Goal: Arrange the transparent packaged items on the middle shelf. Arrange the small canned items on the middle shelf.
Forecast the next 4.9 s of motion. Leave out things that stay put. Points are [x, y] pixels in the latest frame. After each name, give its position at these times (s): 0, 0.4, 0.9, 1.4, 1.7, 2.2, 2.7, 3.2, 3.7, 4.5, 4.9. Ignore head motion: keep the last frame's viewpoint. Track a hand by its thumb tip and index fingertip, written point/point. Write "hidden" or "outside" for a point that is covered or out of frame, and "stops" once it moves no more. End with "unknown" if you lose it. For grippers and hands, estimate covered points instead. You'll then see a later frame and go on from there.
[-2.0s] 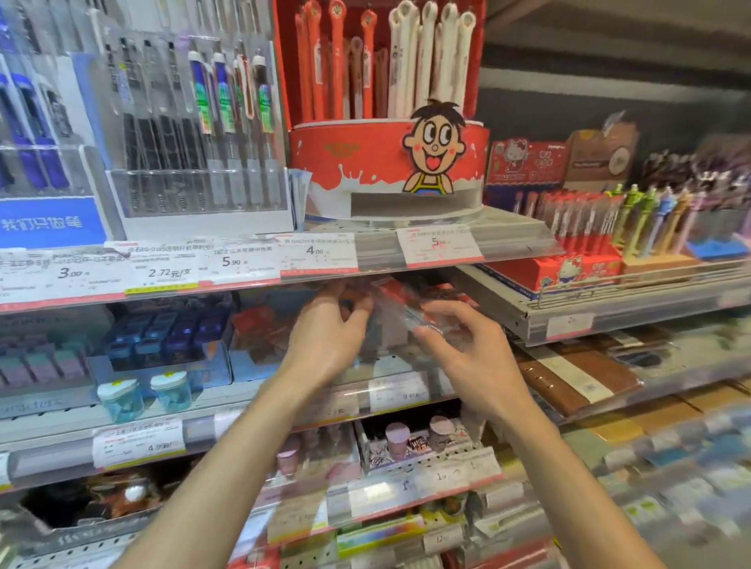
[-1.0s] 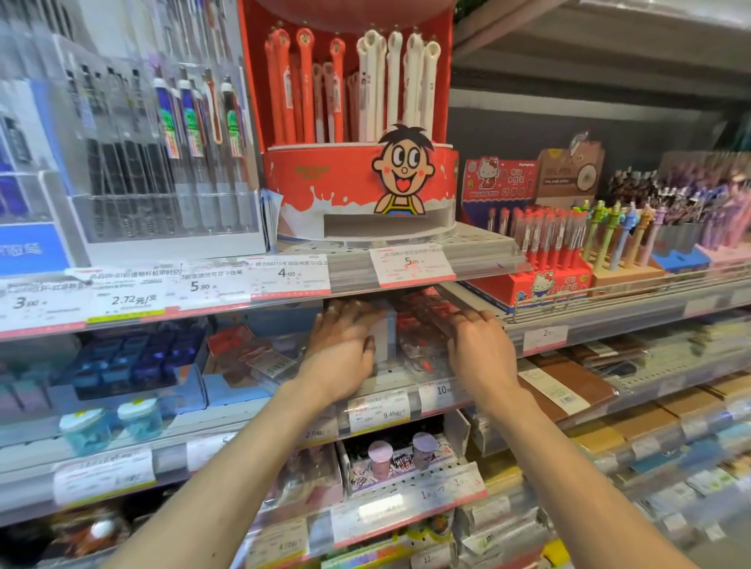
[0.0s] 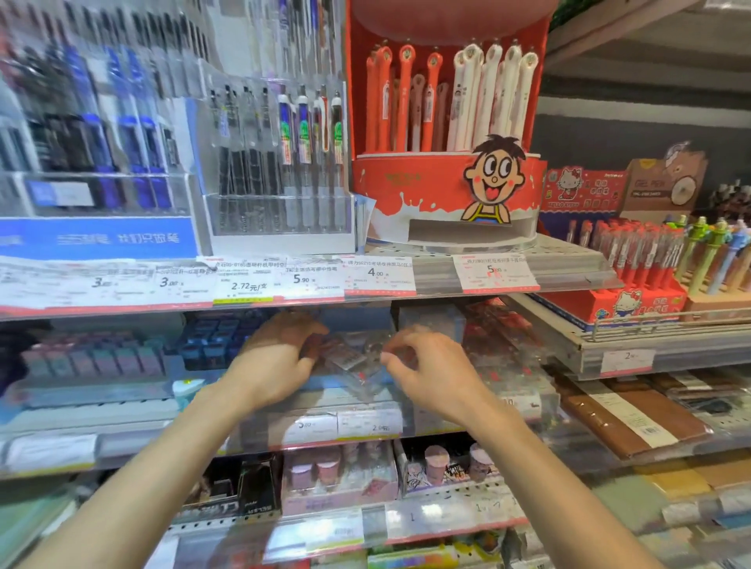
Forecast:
clear plastic packet with red contents: [350, 355] [342, 357] [354, 346] [454, 327] [495, 328] [497, 324] [492, 323] [490, 324] [493, 338] stops
left hand: [313, 345]/[323, 335] [315, 365]/[332, 348] [320, 355]/[325, 334] [413, 329]/[419, 309] [444, 339]/[458, 306] [428, 349]/[447, 311] [429, 348]/[449, 307] [428, 353]/[448, 312] [416, 376]/[414, 345] [204, 461]/[210, 441] [155, 406]/[155, 376]
right hand: [383, 351]/[383, 349] [342, 379]/[357, 353] [362, 352]/[369, 333] [458, 342]/[466, 330] [500, 347]/[509, 332] [483, 351]/[501, 343] [490, 347]/[493, 340] [488, 344]/[493, 336] [476, 374]/[486, 346] [315, 466]/[319, 452] [219, 391]/[229, 375]

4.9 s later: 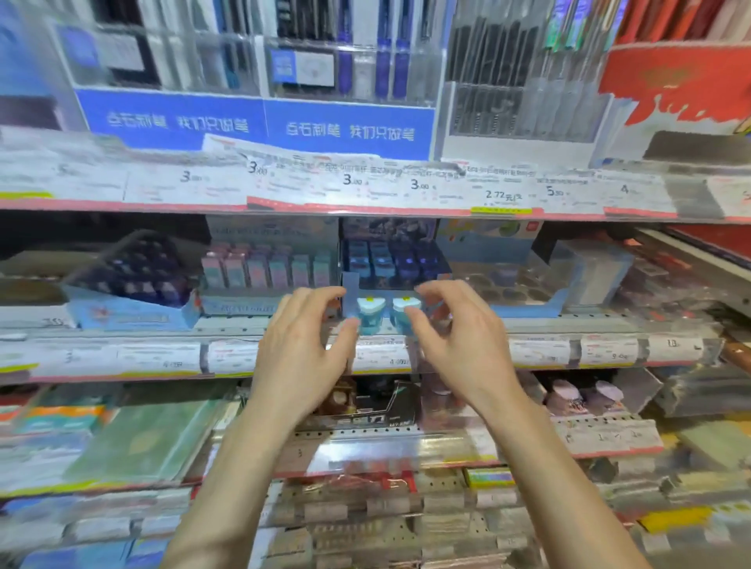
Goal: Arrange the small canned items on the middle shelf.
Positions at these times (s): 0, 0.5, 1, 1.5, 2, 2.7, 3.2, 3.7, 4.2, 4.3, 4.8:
small teal can with white lid: [406, 312] [407, 313] [419, 308] [528, 273] [501, 283] [492, 288] stops
small teal can with white lid: [371, 313] [371, 313] [371, 313] [371, 313] [371, 313] [371, 313] [371, 313] [371, 313] [372, 311] [375, 308] [498, 280]
left hand: [352, 321]/[343, 292] [370, 319]/[360, 288] [338, 299]/[333, 301] [439, 277]/[446, 261] [436, 288]/[461, 271] [432, 290]/[459, 271] [421, 275]/[443, 252] [332, 320]/[333, 317] [335, 320]/[331, 327] [336, 319]/[333, 326] [412, 300]/[404, 282]
right hand: [413, 311]/[418, 296] [398, 313]/[410, 293] [414, 300]/[421, 285] [538, 276]/[533, 258] [507, 284]/[502, 273] [497, 285]/[498, 283] [512, 283]/[512, 256] [401, 290]/[400, 279] [361, 306]/[365, 287] [367, 305]/[369, 288] [486, 282]/[491, 275]

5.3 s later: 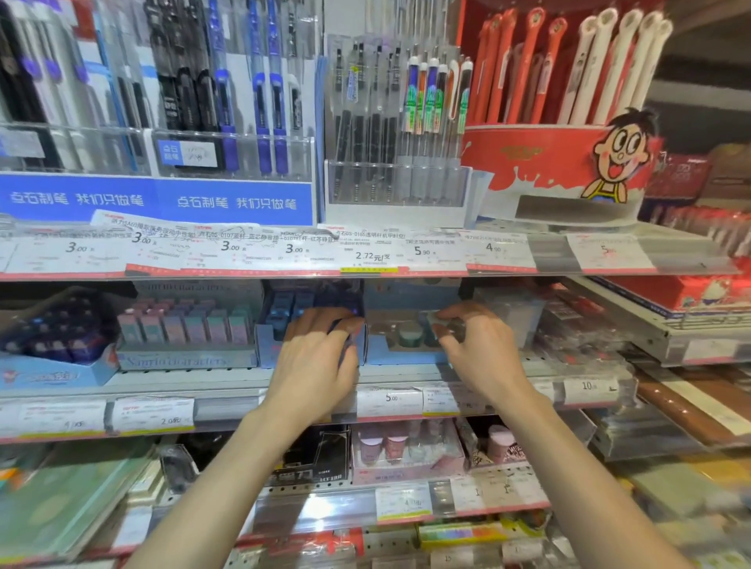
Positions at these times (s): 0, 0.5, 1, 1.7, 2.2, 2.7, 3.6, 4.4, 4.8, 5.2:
small pink can with lilac lid: [501, 443] [501, 443] [501, 443] [501, 443] [501, 443] [501, 443] [562, 444] [439, 444] [425, 443] [419, 437]
left hand: [349, 343]/[358, 324] [349, 346]/[353, 330] [340, 365]/[347, 333] [393, 505]/[389, 476] [482, 494]/[469, 483] [434, 492]/[431, 475] [397, 497]/[395, 470] [398, 493]/[399, 456] [398, 494]/[399, 456] [411, 489]/[408, 458]
right hand: [440, 327]/[439, 319] [431, 334]/[441, 334] [435, 348]/[448, 332] [478, 514]/[490, 483] [572, 497]/[566, 487] [549, 469]/[547, 457] [515, 440]/[513, 430] [429, 440]/[427, 430] [426, 435]/[422, 428] [450, 447]/[447, 432]

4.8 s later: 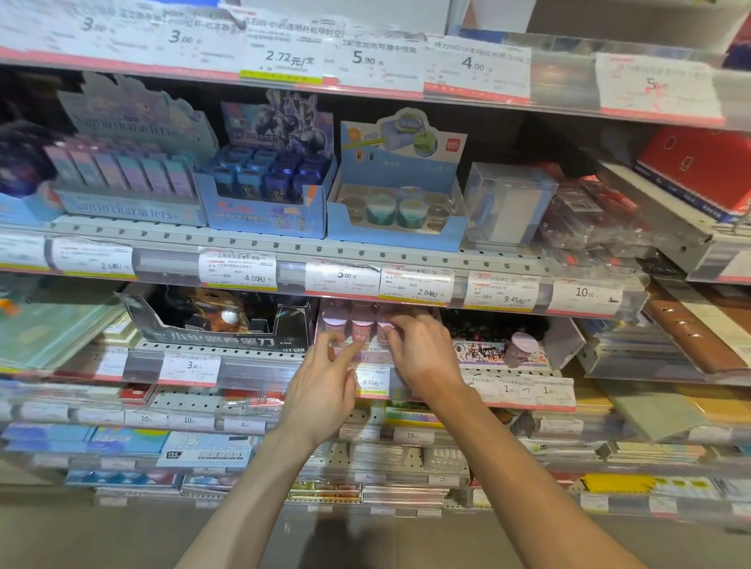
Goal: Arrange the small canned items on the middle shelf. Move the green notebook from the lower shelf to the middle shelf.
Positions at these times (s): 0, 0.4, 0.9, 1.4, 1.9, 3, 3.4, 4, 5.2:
small purple can with lilac lid: [520, 348] [520, 348] [523, 350] [508, 343] [417, 329] [414, 329] [413, 327] [410, 335] [410, 335]
left hand: [352, 372]/[360, 340] [365, 370]/[369, 343] [372, 372]/[377, 347] [372, 369]/[376, 345] [371, 367]/[379, 339] [371, 366]/[378, 340] [370, 367]/[377, 340] [365, 364]/[369, 340] [225, 453]/[224, 431]
right hand: [390, 323]/[390, 318] [410, 337]/[412, 322] [518, 353]/[528, 342] [507, 347]/[514, 334] [416, 337]/[422, 330] [416, 333]/[416, 326] [417, 336]/[417, 326] [411, 354]/[423, 328] [332, 456]/[344, 437]

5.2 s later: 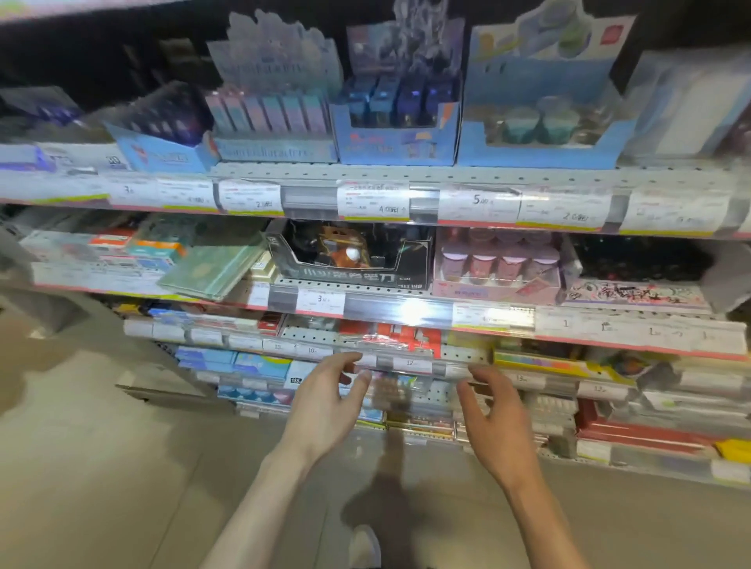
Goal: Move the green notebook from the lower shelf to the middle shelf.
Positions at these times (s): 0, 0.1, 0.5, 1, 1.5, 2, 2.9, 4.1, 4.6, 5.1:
green floral notebook: [215, 260] [215, 260] [215, 260] [215, 260] [217, 265] [238, 267] [221, 272] [376, 338] outside outside
left hand: [367, 371]/[361, 354] [352, 365]/[349, 348] [246, 320]/[253, 308] [124, 248]/[131, 235] [158, 245]/[166, 232] [186, 251]/[199, 238] [161, 246]/[163, 230] [289, 325]/[284, 287] outside outside
right hand: [461, 383]/[469, 368] [445, 380]/[452, 366] [347, 342]/[353, 333] [216, 260]/[230, 251] [220, 247]/[232, 239] [234, 262]/[252, 254] [214, 273]/[235, 262] [405, 403]/[420, 388] outside outside

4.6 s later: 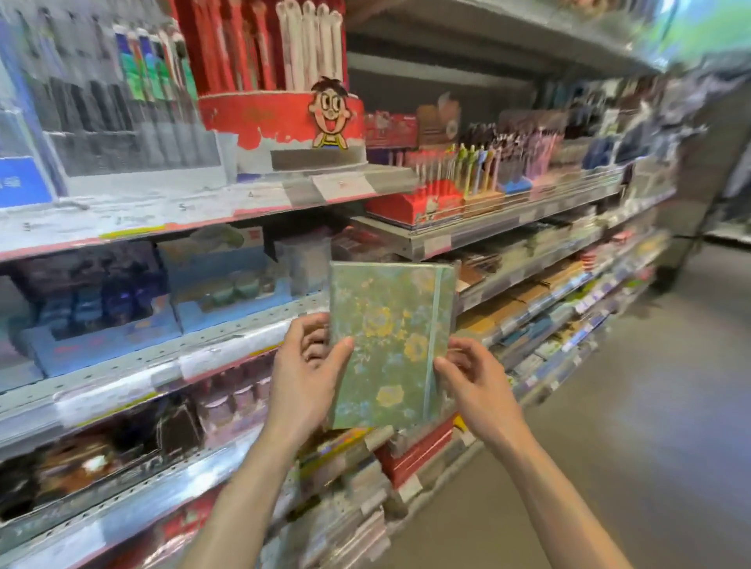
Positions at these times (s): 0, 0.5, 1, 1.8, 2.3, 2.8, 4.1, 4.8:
green floral notebook: [388, 345] [497, 280] [561, 267] [546, 267] [533, 247] [524, 240] [514, 240] [512, 238]
left hand: [351, 340]/[336, 320] [475, 272]/[462, 257] [543, 263]/[530, 255] [534, 257]/[522, 255] [535, 247]/[513, 242] [519, 238]/[504, 238] [518, 243]/[501, 244] [525, 296]/[516, 297]
right hand: [437, 355]/[440, 341] [529, 292]/[532, 281] [584, 271]/[586, 261] [563, 265]/[558, 264] [539, 233]/[535, 235] [541, 236]/[533, 234] [529, 236]/[521, 235] [538, 295]/[534, 301]

